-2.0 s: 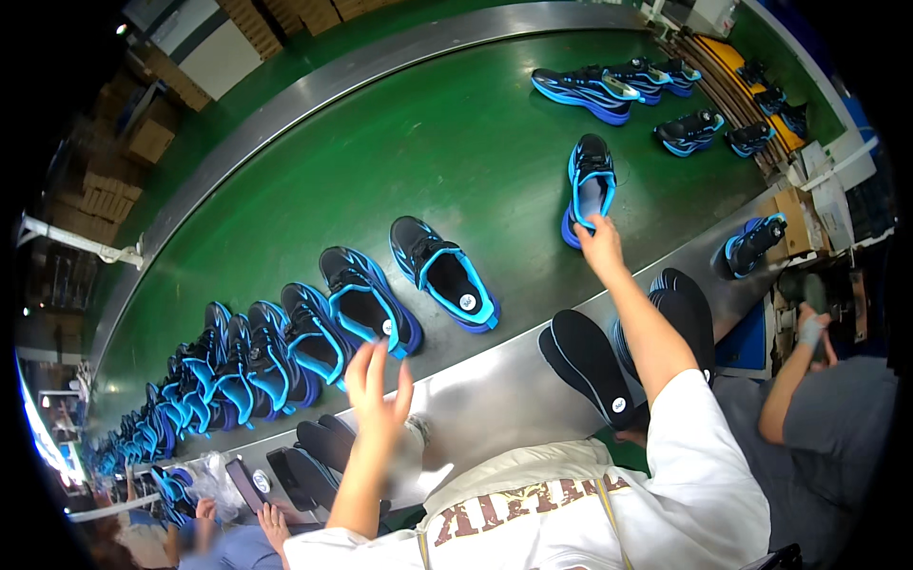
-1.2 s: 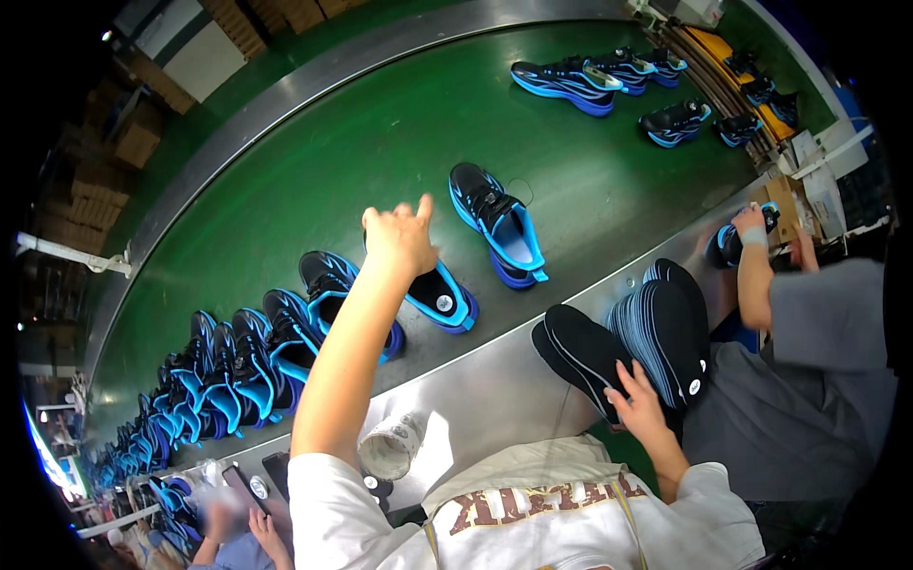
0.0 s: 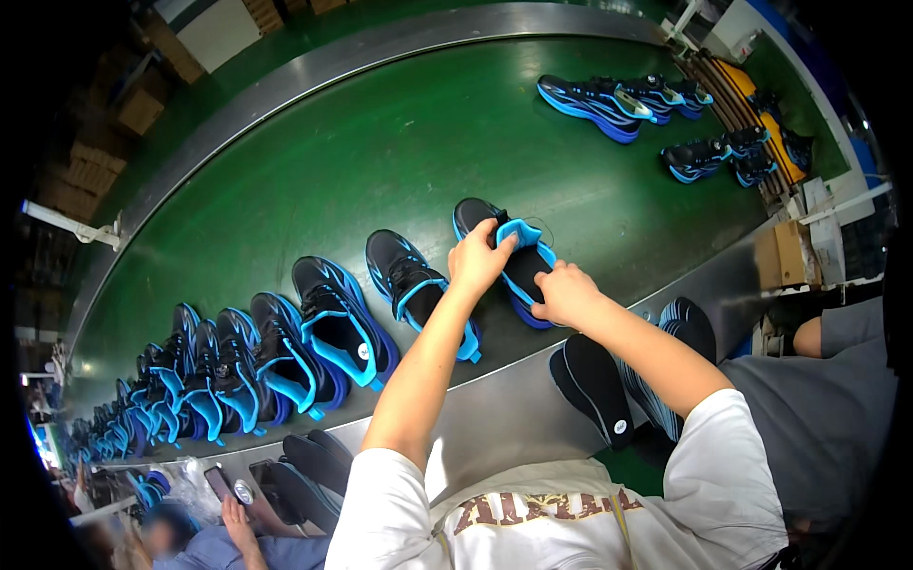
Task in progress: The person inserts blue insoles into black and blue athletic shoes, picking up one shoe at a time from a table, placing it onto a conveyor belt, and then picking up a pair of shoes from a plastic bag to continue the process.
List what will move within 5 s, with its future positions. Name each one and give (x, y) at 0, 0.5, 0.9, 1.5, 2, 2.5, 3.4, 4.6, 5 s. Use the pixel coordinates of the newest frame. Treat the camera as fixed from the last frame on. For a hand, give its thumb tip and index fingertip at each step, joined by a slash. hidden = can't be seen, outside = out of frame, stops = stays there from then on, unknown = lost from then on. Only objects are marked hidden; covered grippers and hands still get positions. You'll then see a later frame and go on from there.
black and blue athletic shoe: (506, 261) (504, 260) (507, 259) (511, 257) (522, 249) (517, 264) hidden (422, 337) (422, 337)
left hand: (516, 240)/(494, 227) (509, 241)/(492, 234) (505, 247)/(490, 231) (502, 248)/(497, 231) (507, 251)/(502, 246) (425, 437)/(427, 425) (651, 511)/(671, 503) outside outside
right hand: (539, 303)/(547, 291) (526, 288)/(528, 285) (521, 290)/(526, 285) (529, 302)/(527, 296) (554, 326)/(558, 321) (536, 320)/(538, 312) (590, 544)/(590, 535) outside (633, 535)/(633, 527)

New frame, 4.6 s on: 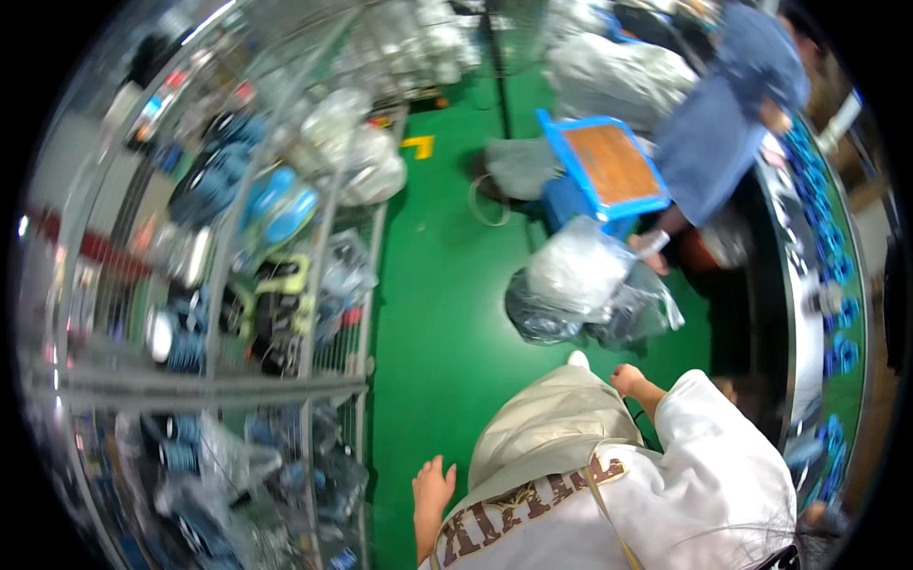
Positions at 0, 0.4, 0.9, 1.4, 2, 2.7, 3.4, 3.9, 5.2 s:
clear plastic bag of dark insoles: (632, 305) (632, 305) (632, 305) (628, 312) (616, 326) (617, 327) (618, 319) (634, 312) hidden
stack of black and blue insoles: hidden hidden hidden hidden hidden hidden hidden (638, 329) (839, 371)
left hand: (453, 468)/(439, 458) (528, 345)/(521, 330) (618, 323)/(623, 320) (615, 337)/(614, 337) (614, 308)/(604, 303) (604, 319)/(585, 314) (600, 306)/(598, 313) (616, 303)/(616, 317) unknown
right hand: (611, 379)/(611, 381) (624, 459)/(623, 461) (652, 335)/(650, 332) (636, 329)/(633, 331) (615, 328)/(618, 332) (635, 317)/(629, 321) (634, 320)/(624, 323) (647, 321)/(636, 331) (845, 366)/(829, 372)

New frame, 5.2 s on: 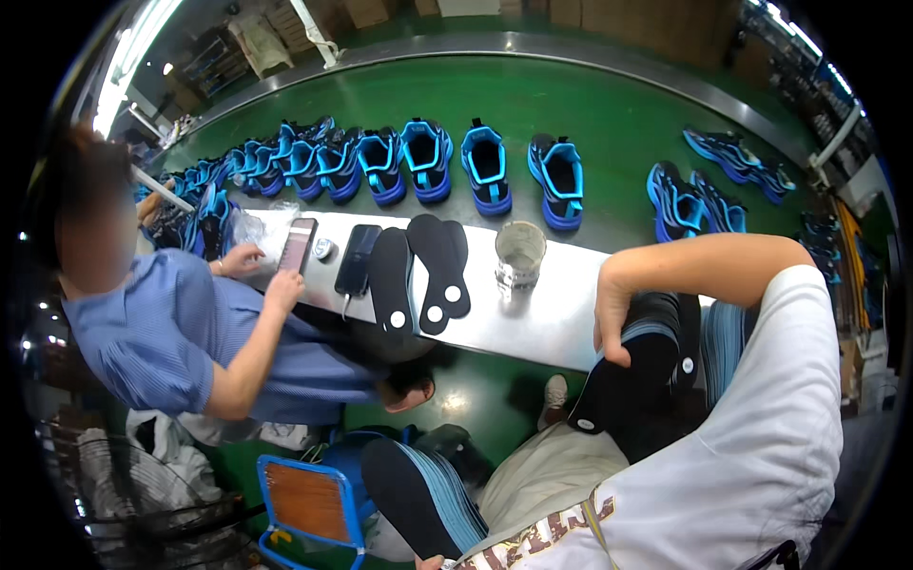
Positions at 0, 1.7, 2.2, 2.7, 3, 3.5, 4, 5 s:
black and blue athletic shoe: (675, 202) (675, 202) (675, 202) (675, 202) (675, 202) (675, 202) (666, 208) (639, 195)
stack of black and blue insoles: hidden (716, 218) (705, 312) (688, 320) (706, 318) (747, 284) stops
stack of black and blue insoles: (628, 370) (677, 291) (677, 291) (677, 291) (682, 310) (703, 296) stops
black and blue insole: hidden hidden hidden hidden hidden hidden (707, 284) (657, 188)
right hand: (628, 363)/(618, 350) (665, 365)/(674, 340) (741, 327)/(709, 317) (729, 321)/(705, 315) (732, 313)/(699, 311) (766, 316)/(767, 302) (693, 358)/(715, 343) (655, 216)/(656, 216)

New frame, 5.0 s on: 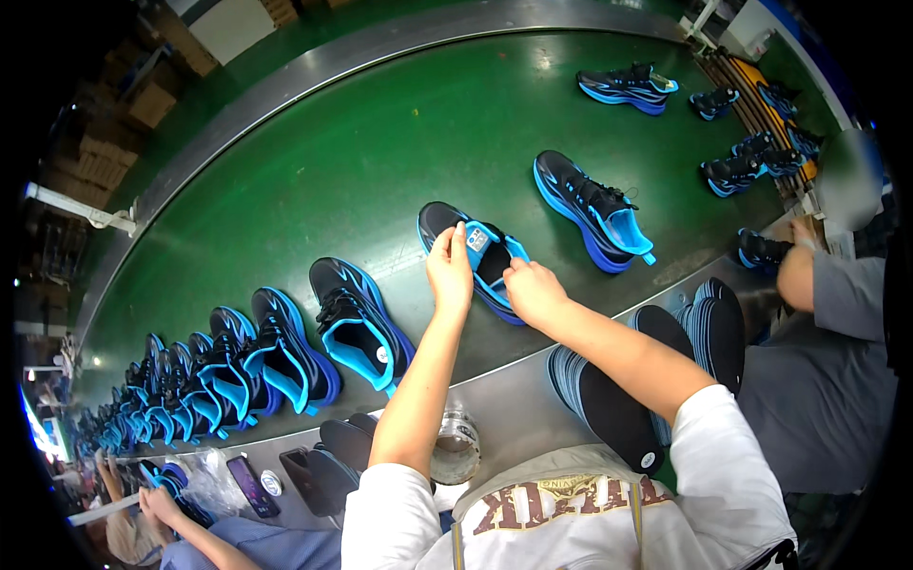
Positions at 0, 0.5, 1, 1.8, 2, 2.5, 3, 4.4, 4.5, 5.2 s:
black and blue athletic shoe: (592, 211) (592, 211) (592, 211) (592, 211) (592, 211) (592, 211) (592, 211) (542, 239) stops
black and blue insole: (495, 266) (496, 267) (494, 261) (497, 268) (501, 280) (517, 281) (517, 281) hidden hidden hidden
black and blue insole: hidden hidden hidden hidden hidden (691, 331) (699, 337) (558, 246) (566, 250) (543, 254)
left hand: (459, 228)/(463, 231) (476, 228)/(468, 229) (471, 232)/(473, 234) (467, 235)/(458, 225) (484, 250)/(472, 232) (494, 282)/(486, 273) (429, 199)/(424, 210) (544, 209)/(533, 211) stops
right hand: (510, 286)/(512, 281) (522, 297)/(526, 289) (508, 281)/(509, 276) (520, 300)/(525, 293) (526, 324)/(545, 315) (558, 347)/(550, 330) (689, 355)/(700, 320) (568, 263)/(569, 250) (578, 272)/(581, 256) (556, 263)/(557, 258)

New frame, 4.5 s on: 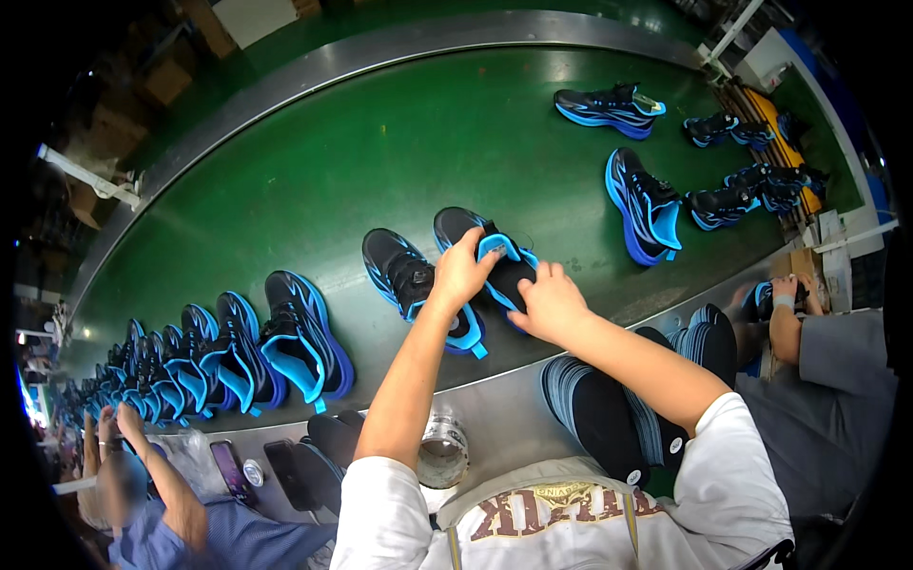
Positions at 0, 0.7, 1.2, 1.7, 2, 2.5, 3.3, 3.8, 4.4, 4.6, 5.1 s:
black and blue athletic shoe: (489, 265) (488, 266) (488, 266) (493, 262) (488, 263) (492, 260) (503, 251) (503, 263) (503, 262) (493, 268) (493, 268)
black and blue athletic shoe: hidden hidden hidden hidden hidden hidden hidden hidden (645, 206) (616, 216) (565, 241)
black and blue insole: (511, 281) (496, 281) (494, 284) (503, 284) (508, 284) (518, 285) (516, 297) (514, 304) hidden hidden hidden
left hand: (494, 245)/(480, 233) (489, 244)/(474, 237) (489, 247)/(476, 239) (500, 251)/(485, 237) (503, 252)/(488, 236) (496, 246)/(491, 217) (520, 302)/(521, 295) (494, 296)/(489, 293) (518, 303)/(517, 298) (570, 275)/(560, 257) (573, 207)/(553, 193)
right hand: (522, 305)/(527, 288) (507, 291)/(509, 286) (515, 305)/(512, 292) (485, 291)/(475, 277) (476, 287)/(468, 276) (530, 331)/(540, 316) (553, 330)/(548, 316) (553, 335)/(545, 323) (648, 254)/(656, 232) (617, 265)/(621, 259) (645, 442)/(663, 406)

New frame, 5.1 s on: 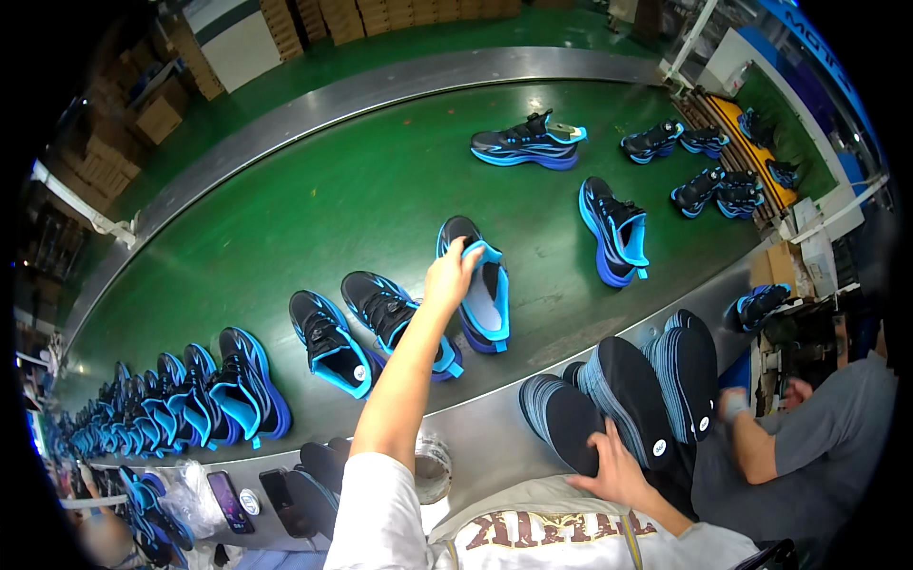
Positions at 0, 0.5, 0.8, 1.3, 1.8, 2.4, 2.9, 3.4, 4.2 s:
black and blue athletic shoe: (476, 285) (475, 291) (477, 288) (471, 291) (470, 292) (472, 292) (473, 292) (472, 297) (460, 303)
black and blue athletic shoe: (613, 231) (613, 231) (613, 231) (613, 231) (613, 231) (613, 231) (613, 231) (613, 231) (570, 255)
black and blue insole: (573, 426) (553, 320) (501, 298) (489, 292) (486, 296) (484, 294) (483, 297) (498, 310) (498, 310)
left hand: (480, 251)/(462, 239) (475, 264)/(463, 250) (467, 259)/(457, 251) (468, 263)/(455, 256) (463, 260)/(448, 252) (461, 264)/(458, 271) (458, 266)/(441, 253) (477, 304)/(465, 290) (446, 295)/(435, 278)
right hand: (573, 478)/(591, 441) (578, 363)/(581, 358) (508, 329)/(512, 329) (501, 317)/(503, 313) (507, 334)/(512, 322) (500, 322)/(496, 318) (499, 332)/(505, 331) (535, 369)/(528, 353) (591, 302)/(589, 289)

